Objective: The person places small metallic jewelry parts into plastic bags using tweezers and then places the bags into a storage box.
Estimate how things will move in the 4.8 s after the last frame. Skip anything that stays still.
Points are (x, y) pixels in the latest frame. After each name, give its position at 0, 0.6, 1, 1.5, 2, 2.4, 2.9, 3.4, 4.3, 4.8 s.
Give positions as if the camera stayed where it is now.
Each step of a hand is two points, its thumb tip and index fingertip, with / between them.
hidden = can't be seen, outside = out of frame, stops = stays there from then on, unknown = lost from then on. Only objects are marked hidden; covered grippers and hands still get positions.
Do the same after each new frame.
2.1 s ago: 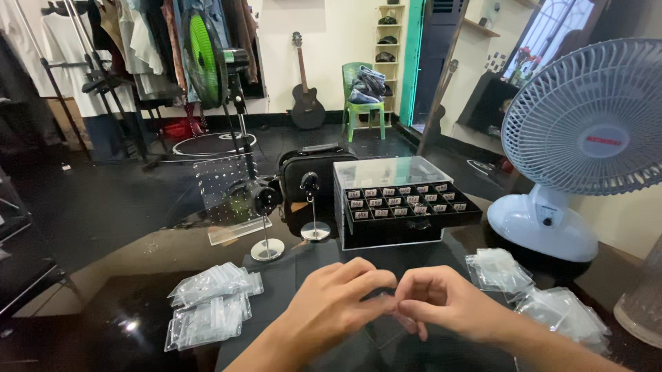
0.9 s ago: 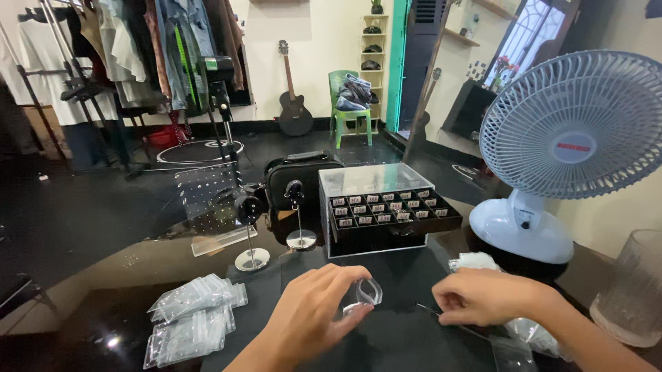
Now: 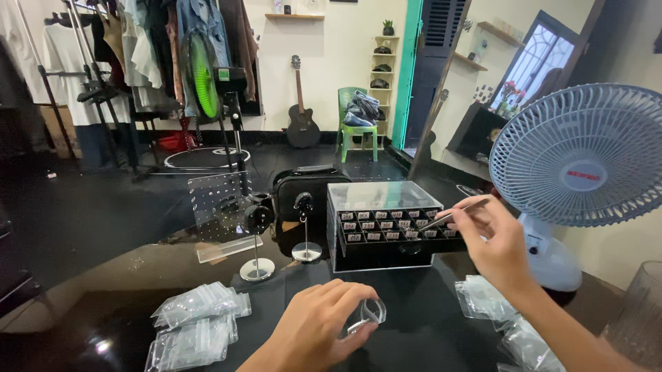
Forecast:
metal tweezers: (453, 216) (454, 222) (444, 235) (421, 262) (435, 340) stops
small clear zip bag: (368, 314) (368, 316) (359, 305) (362, 309) (364, 312) (379, 321) (385, 330) (384, 326) (383, 321) (261, 315)
left hand: (374, 324)/(373, 299) (374, 327)/(372, 300) (377, 315)/(364, 287) (380, 322)/(367, 291) (382, 325)/(369, 291) (391, 332)/(379, 293) (387, 320)/(384, 326) (387, 318)/(381, 322) (386, 313)/(382, 314) (271, 307)/(276, 293)
right hand: (455, 214)/(455, 212) (451, 218)/(452, 222) (449, 227)/(437, 232) (429, 255)/(425, 257) (427, 329)/(406, 312) (396, 312)/(389, 314) (392, 316)/(397, 322) (390, 317)/(392, 323) (396, 307)/(399, 315) (446, 262)/(440, 264)

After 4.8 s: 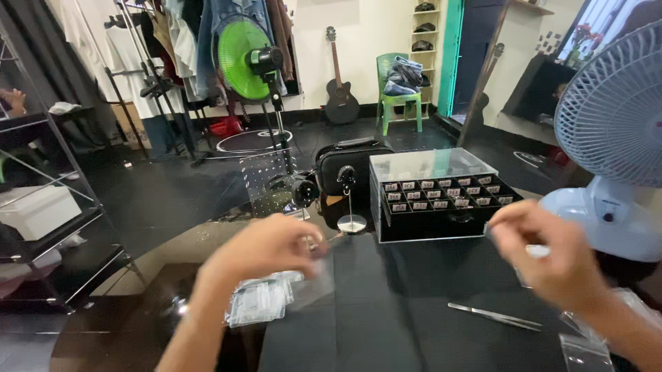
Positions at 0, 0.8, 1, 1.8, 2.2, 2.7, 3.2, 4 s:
metal tweezers: (494, 316) (494, 316) (494, 316) (494, 316) (487, 312) (481, 309) (477, 307) (495, 185)
small clear zip bag: hidden (543, 268) (546, 263) (442, 309) (435, 312) (430, 307) (413, 283) (408, 284)
left hand: (319, 273)/(324, 261) (372, 296)/(369, 289) (403, 305)/(392, 301) (430, 293)/(441, 289) (430, 295)/(429, 299) (442, 314)/(424, 298) (427, 297)/(422, 264) (421, 301)/(417, 266)
right hand: (499, 231)/(492, 233) (544, 256)/(544, 253) (545, 246)/(548, 248) (445, 293)/(443, 296) (436, 299)/(438, 306) (433, 294)/(436, 297) (477, 314)/(489, 308) (491, 180)/(493, 179)

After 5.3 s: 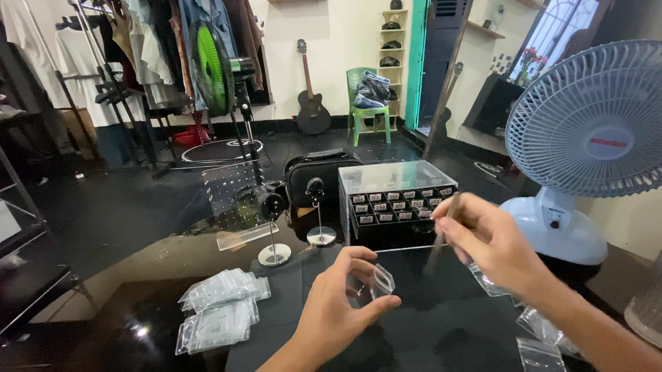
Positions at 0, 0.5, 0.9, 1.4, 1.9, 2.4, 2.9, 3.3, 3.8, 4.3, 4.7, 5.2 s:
metal tweezers: (445, 227) (493, 338) stops
small clear zip bag: (375, 288) (375, 305) (389, 299) (409, 310) (409, 314) (400, 308) (396, 299) (347, 300) (246, 287) hidden hidden hidden
small clear zip bag: hidden hidden hidden hidden hidden hidden hidden hidden hidden (494, 274) (497, 280) (412, 283)
left hand: (399, 301)/(375, 261) (402, 314)/(380, 271) (393, 294)/(384, 294) (397, 297)/(392, 301) (394, 302)/(392, 307) (392, 292)/(391, 300) (385, 289)/(384, 297) (341, 285)/(341, 284) (247, 284)/(250, 283) (331, 296)/(333, 296) (364, 290)/(345, 298) (403, 279)/(409, 282)
right hand: (441, 222)/(433, 222) (417, 288)/(412, 286) (402, 286)/(404, 294) (405, 292)/(409, 298) (403, 298)/(408, 305) (406, 288)/(409, 297) (406, 286)/(410, 293) (440, 262)/(438, 270) (500, 255)/(497, 256) (493, 271)/(490, 264) (498, 261)/(512, 267) (417, 282)/(420, 287)

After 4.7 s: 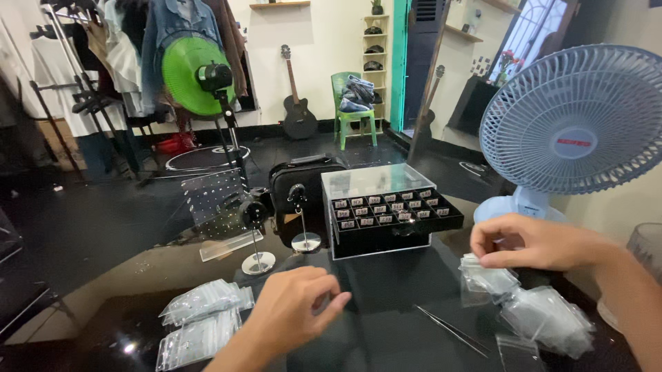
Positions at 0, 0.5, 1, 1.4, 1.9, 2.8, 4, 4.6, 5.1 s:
metal tweezers: (451, 331) (451, 331) (451, 331) (451, 331) (451, 331) (451, 204) (432, 206) (429, 211) (408, 246)
small clear zip bag: (476, 281) (392, 289) (390, 304) (383, 309) (373, 297) (365, 298) (368, 300) stops
left hand: (347, 297)/(328, 306) (382, 285)/(388, 288) (373, 292)/(377, 304) (393, 330)/(375, 301) (377, 301)/(378, 289) (373, 311)/(371, 278) (376, 313)/(372, 282) (383, 303)/(368, 268) (388, 302)/(365, 266)
right hand: (476, 262)/(490, 267) (397, 286)/(401, 291) (390, 301)/(397, 309) (386, 296)/(390, 296) (407, 294)/(434, 302) (474, 193)/(470, 200) (431, 203)/(427, 204) (436, 207)/(431, 205) (419, 236)/(411, 241)

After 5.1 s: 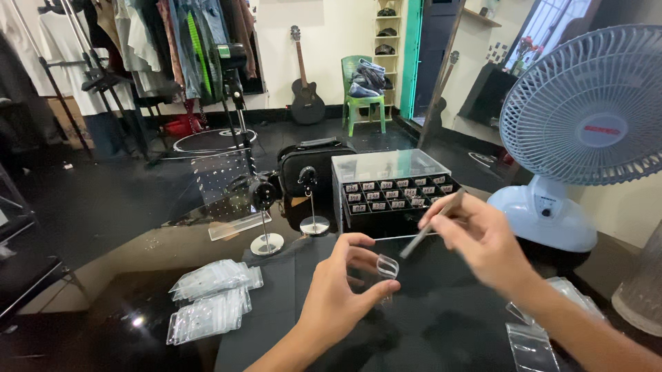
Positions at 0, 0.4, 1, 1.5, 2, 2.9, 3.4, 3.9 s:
metal tweezers: (431, 224) (463, 319) (483, 336) stops
small clear zip bag: (381, 279) (380, 292) (389, 299) (391, 303) (391, 296) (385, 289) (220, 299) hidden
left hand: (398, 285)/(375, 248) (392, 284)/(374, 264) (389, 275)/(382, 285) (388, 284)/(384, 293) (389, 281)/(386, 283) (383, 273)/(378, 277) (230, 300)/(228, 298) (309, 270)/(306, 265)
right hand: (433, 220)/(425, 224) (439, 302)/(402, 272) (394, 276)/(395, 283) (394, 283)/(396, 290) (395, 277)/(400, 285) (397, 272)/(403, 282) (485, 196)/(483, 211) (500, 263)/(497, 246)

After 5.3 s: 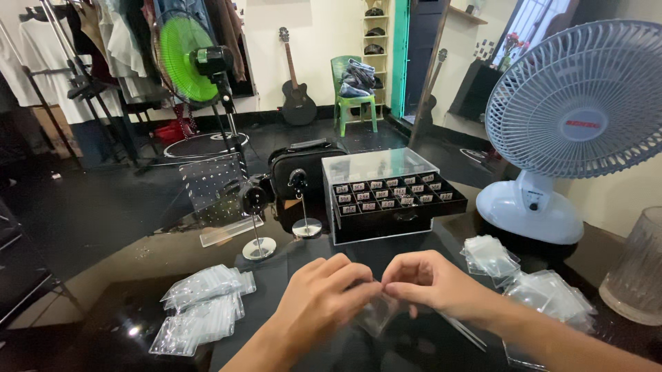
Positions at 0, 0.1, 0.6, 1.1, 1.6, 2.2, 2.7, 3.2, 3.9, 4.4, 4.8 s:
metal tweezers: (462, 331) (462, 331) (462, 331) (462, 331) (462, 331) (462, 331) (455, 320) (463, 184) (441, 186) (444, 183) (405, 235)
small clear zip bag: (376, 309) (377, 311) (377, 312) (383, 309) (381, 298) (376, 289) (359, 281) (361, 285) (363, 287) (362, 277) (364, 278)
left hand: (373, 285)/(374, 291) (373, 287)/(377, 287) (371, 288)/(380, 289) (383, 296)/(381, 293) (383, 295)/(378, 284) (378, 295)/(381, 269) (365, 286)/(366, 260) (367, 291)/(369, 266) (371, 298)/(372, 270) (370, 291)/(368, 265) (380, 292)/(371, 262)
right hand: (383, 290)/(383, 295) (382, 290)/(383, 296) (382, 289)/(383, 295) (386, 280)/(393, 285) (379, 278)/(387, 283) (386, 284)/(393, 286) (438, 321)/(455, 312) (464, 187)/(457, 184) (436, 193)/(430, 196) (446, 184)/(438, 188) (407, 235)/(398, 238)

